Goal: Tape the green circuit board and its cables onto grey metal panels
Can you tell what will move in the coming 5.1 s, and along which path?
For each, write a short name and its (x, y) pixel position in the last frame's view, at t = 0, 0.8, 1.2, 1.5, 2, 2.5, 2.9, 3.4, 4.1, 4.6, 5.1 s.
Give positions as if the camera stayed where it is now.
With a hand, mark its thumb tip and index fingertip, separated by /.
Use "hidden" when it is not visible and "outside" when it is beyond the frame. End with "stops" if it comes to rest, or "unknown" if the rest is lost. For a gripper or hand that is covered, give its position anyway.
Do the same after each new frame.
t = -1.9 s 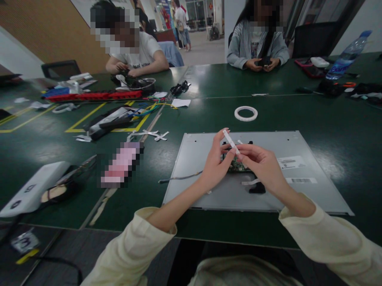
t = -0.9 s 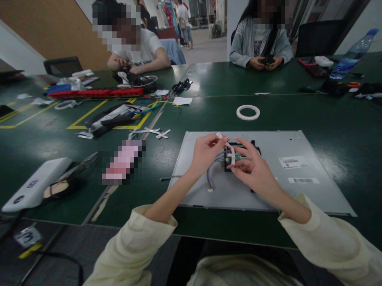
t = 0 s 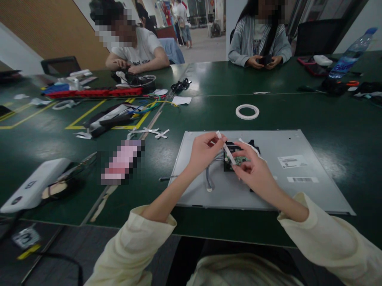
white tape strip: (227, 149) (215, 156) (216, 156) (216, 152) (228, 150) (221, 158) (221, 159) (226, 158) (227, 151) (223, 148) (223, 149)
left hand: (227, 140)/(226, 143) (216, 156)/(220, 154) (218, 156)/(220, 154) (217, 150)/(218, 148) (232, 149)/(232, 149) (204, 122)/(219, 138) (217, 141)/(217, 161) (223, 140)/(215, 156) (204, 126)/(228, 130) (241, 156)/(250, 163) (241, 159)/(251, 167)
right hand: (235, 168)/(234, 145) (229, 180)/(218, 176) (230, 180)/(219, 177) (231, 180)/(220, 177) (232, 165)/(230, 176) (227, 178)/(228, 192) (229, 174)/(231, 189) (231, 168)/(234, 183) (234, 170)/(232, 181) (231, 166)/(231, 174) (231, 168)/(231, 173)

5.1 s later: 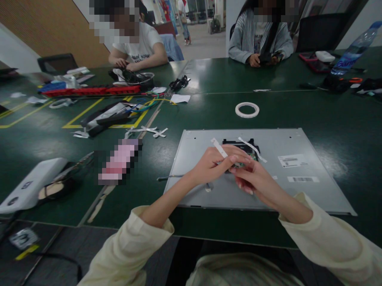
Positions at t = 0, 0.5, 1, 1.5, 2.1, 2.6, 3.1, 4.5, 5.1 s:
white tape strip: (221, 149) (225, 157) (222, 161) (213, 159) stops
left hand: (240, 160)/(250, 168) (223, 138)/(231, 139) (221, 139)/(224, 141) (216, 152)/(223, 147) (217, 156)/(223, 134) (216, 156)/(223, 136) (217, 158)/(223, 139) (211, 136)/(214, 132) outside
right hand: (229, 169)/(230, 174) (230, 169)/(224, 182) (225, 173)/(216, 179) (223, 182)/(212, 181) (218, 202)/(203, 192) (217, 205)/(205, 186) (215, 206)/(205, 187) (238, 163)/(227, 150) (303, 90)/(303, 83)

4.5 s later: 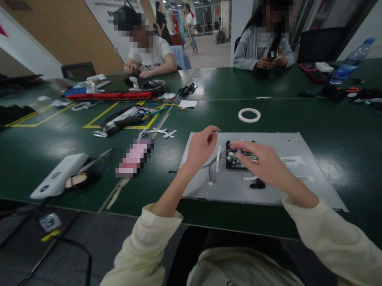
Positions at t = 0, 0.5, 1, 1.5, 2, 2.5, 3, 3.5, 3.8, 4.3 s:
grey metal panel: (258, 168) (258, 168) (258, 168) (258, 168) (258, 168) (258, 168) (252, 164) stops
white tape strip: (253, 178) (253, 178) (253, 178) (253, 178) (253, 178) (253, 178) (268, 174) (260, 176) stops
left hand: (217, 135)/(220, 132) outside unknown
right hand: (239, 157)/(230, 147) (298, 97)/(298, 92) (300, 107)/(296, 103) (166, 263)/(122, 285) outside (231, 209)/(218, 186) (231, 199)/(222, 179) (254, 126)/(253, 122) (244, 124)/(245, 118) (243, 123)/(242, 117)

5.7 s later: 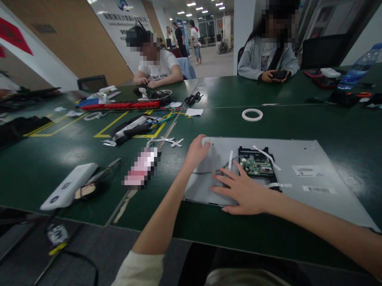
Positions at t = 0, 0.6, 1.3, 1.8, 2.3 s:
grey metal panel: (269, 175) (286, 175) (312, 166) (335, 161) (351, 150)
green circuit board in black bracket with cables: (257, 167) (275, 167) (306, 162) (345, 160) (368, 155)
white tape strip: (230, 162) (245, 159) (276, 147) (307, 139) (333, 134)
white tape strip: (267, 156) (285, 158) (318, 151) (359, 151) hidden
white tape strip: (278, 185) (296, 190) hidden hidden hidden
right hand: (224, 212)/(211, 191) (237, 207)/(227, 183) (261, 176)/(258, 157) (285, 159)/(288, 144) (301, 143)/(308, 135)

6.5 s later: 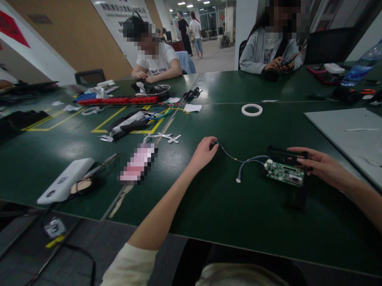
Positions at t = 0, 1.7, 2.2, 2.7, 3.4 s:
green circuit board in black bracket with cables: (285, 172) (250, 174) (250, 173) (251, 171) (252, 167)
left hand: (218, 145)/(219, 140) (248, 182)/(250, 159) (248, 181)/(250, 159) unknown

